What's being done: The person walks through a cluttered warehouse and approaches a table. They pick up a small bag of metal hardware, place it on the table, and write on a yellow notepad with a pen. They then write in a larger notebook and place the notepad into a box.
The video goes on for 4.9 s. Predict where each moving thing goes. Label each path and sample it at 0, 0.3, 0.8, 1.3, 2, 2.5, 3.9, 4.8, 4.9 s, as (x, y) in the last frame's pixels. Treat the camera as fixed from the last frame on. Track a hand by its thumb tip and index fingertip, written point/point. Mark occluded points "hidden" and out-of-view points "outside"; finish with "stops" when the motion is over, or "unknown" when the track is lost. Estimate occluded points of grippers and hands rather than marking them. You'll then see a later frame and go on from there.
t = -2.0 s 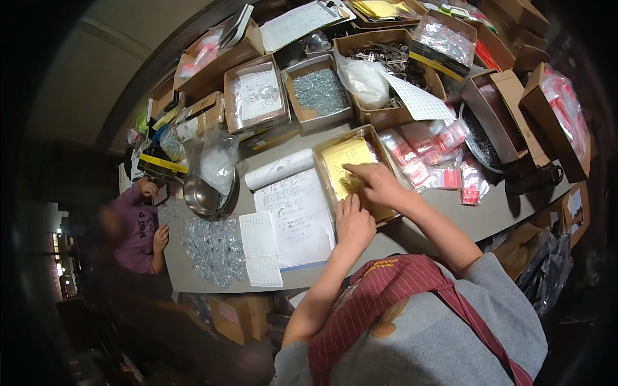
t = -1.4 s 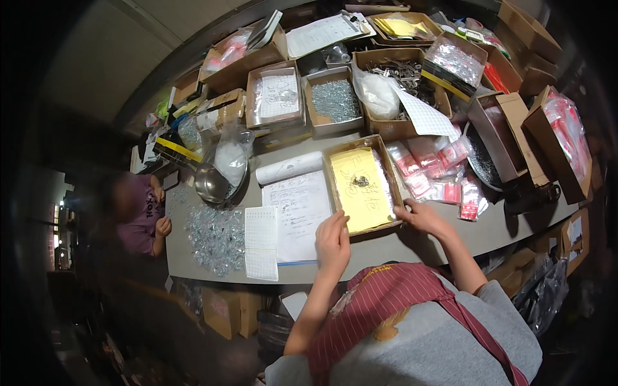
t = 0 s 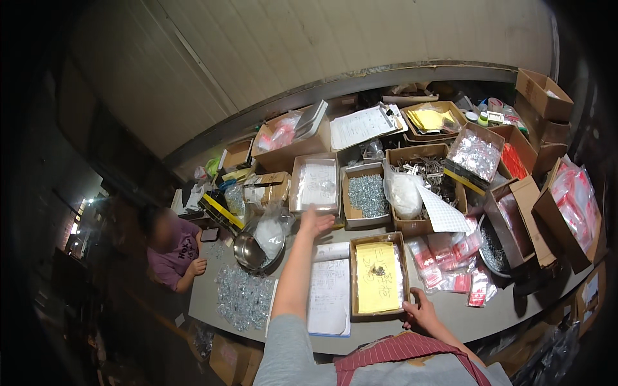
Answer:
black and yellow box with white note: (316, 184) (317, 186) (319, 187) (297, 177) (314, 188) stops
white sticker label sheet: (272, 307) (272, 307) (272, 307) (272, 307) (272, 307) (272, 307) (291, 313) (280, 342) (264, 351)
left hand: (312, 204)/(321, 210) (312, 208)/(318, 212) (305, 209)/(315, 212) (272, 204)/(284, 213) (296, 208)/(308, 214) (310, 225)/(315, 228) (291, 330)/(276, 326) (299, 332)/(277, 326) (281, 352)/(272, 343)
right hand: (404, 305)/(411, 291) (404, 306)/(410, 294) (404, 305)/(409, 294) (402, 306)/(406, 295) (402, 304)/(406, 293) (403, 304)/(406, 293) (420, 297)/(418, 289) (421, 298)/(422, 288) (422, 297)/(424, 288)

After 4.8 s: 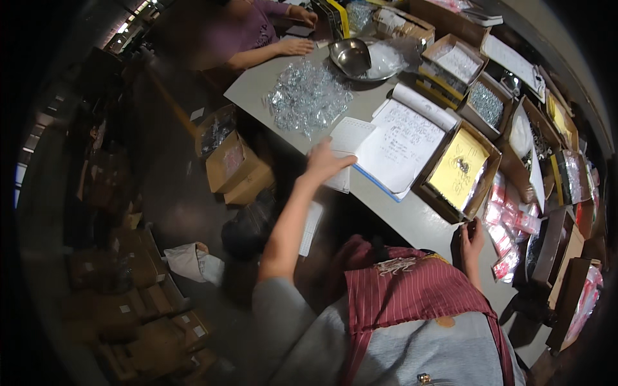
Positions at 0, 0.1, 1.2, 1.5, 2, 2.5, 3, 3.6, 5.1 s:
shallow cardboard box with yellow note: (458, 172) (458, 172) (458, 172) (458, 172) (458, 172) (458, 172) (458, 172) (468, 169) (415, 100)
white sticker label sheet: (344, 152) (324, 149) hidden hidden hidden hidden hidden hidden hidden
large white notebook with rolled-back pages: (403, 141) (403, 141) (403, 141) (403, 141) (403, 141) (403, 141) (403, 141) (404, 144) (422, 168)
left hand: (350, 160)/(327, 139) (319, 168)/(311, 154) (341, 157)/(335, 145) (364, 149)/(349, 137) (360, 146)/(345, 147) (361, 136)/(358, 141) (374, 118)/(369, 108) (417, 107)/(427, 99) (402, 139)/(437, 112)
right hand: (468, 223)/(474, 215) (470, 223)/(476, 217) (468, 220)/(474, 216) (473, 219)/(468, 212) (475, 212)/(469, 213) (473, 214)/(470, 214) (473, 216)/(470, 215) (472, 217)/(469, 216) (431, 186)/(433, 159)

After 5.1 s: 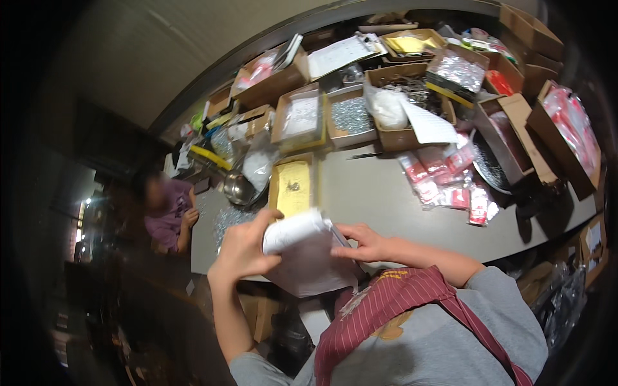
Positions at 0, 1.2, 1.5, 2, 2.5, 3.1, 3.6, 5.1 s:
large white notebook with rolled-back pages: (309, 253) (369, 223) stops
black pen with gold end: (365, 155) (363, 158) (380, 154) (396, 245) (421, 230) (464, 159) (414, 182) (399, 188)
left hand: (277, 253)/(279, 216) (382, 267)/(381, 248) (379, 271)/(376, 250) (382, 246)/(376, 229) (411, 254)/(406, 258) (341, 314)/(356, 319) (372, 253)/(373, 248) (402, 233)/(399, 230)
right hand: (331, 253)/(321, 232) (378, 160)/(374, 151) (391, 161)/(394, 155) (415, 229)/(414, 230) (407, 239)/(410, 247) (441, 162)/(441, 170) (400, 180)/(398, 184) (396, 188)/(404, 195)

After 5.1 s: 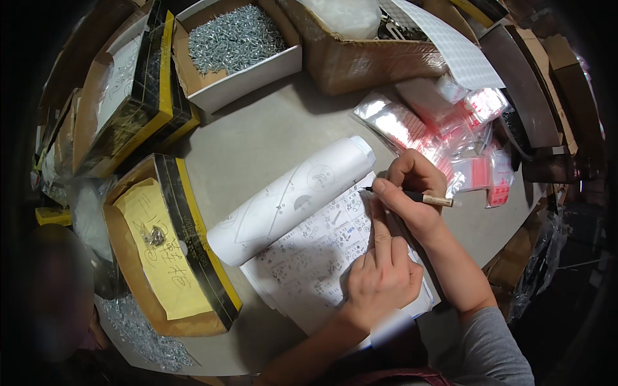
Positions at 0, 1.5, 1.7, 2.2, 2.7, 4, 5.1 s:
black pen with gold end: (409, 196) (421, 174) (423, 172) (431, 169) (423, 174) (410, 183) (406, 186)
left hand: (400, 258)/(393, 255) (398, 258)/(390, 259) (402, 257)/(392, 258) (403, 263)/(397, 266) (404, 262)/(398, 263) (398, 266)/(399, 252) (412, 262)/(410, 258)
right hand: (379, 180)/(397, 190) (401, 149)/(413, 167) (420, 139)/(419, 165) (439, 131)/(420, 163) (431, 136)/(408, 166) (402, 153)/(386, 177) (393, 160)/(383, 178)

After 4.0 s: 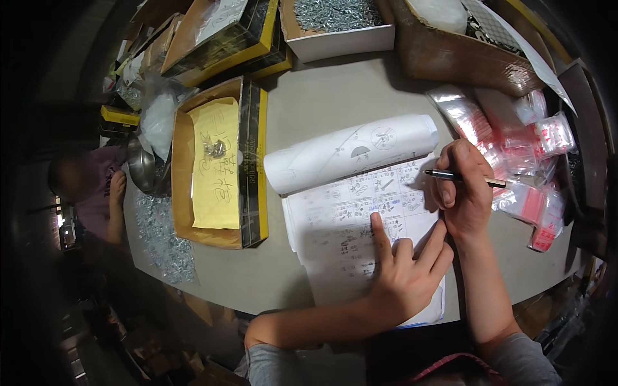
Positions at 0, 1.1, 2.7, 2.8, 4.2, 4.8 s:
black pen with gold end: (464, 178) (460, 180) (469, 200) (468, 199) (447, 228) (420, 251)
left hand: (426, 264)/(432, 249) (441, 265)/(440, 260) (443, 331)/(444, 322) (443, 331)/(444, 322) (451, 327)/(453, 316) (449, 328)/(452, 317)
right hand: (464, 145)/(445, 164) (455, 150)/(442, 165) (457, 178)/(447, 178) (457, 178)/(447, 177) (421, 219)/(410, 208) (398, 250)/(392, 239)

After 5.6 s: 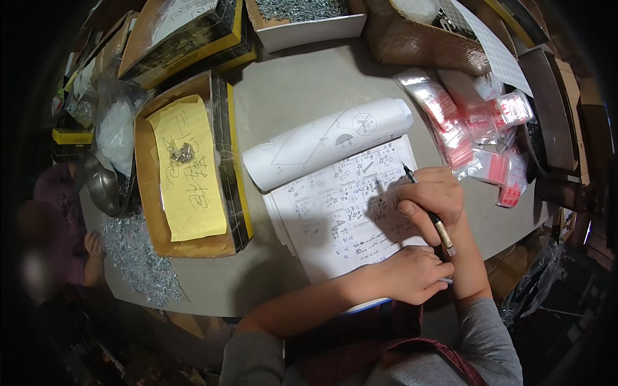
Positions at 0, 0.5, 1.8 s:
right hand: (401, 208)/(403, 198) (401, 207)/(404, 199) (545, 356)/(571, 331)

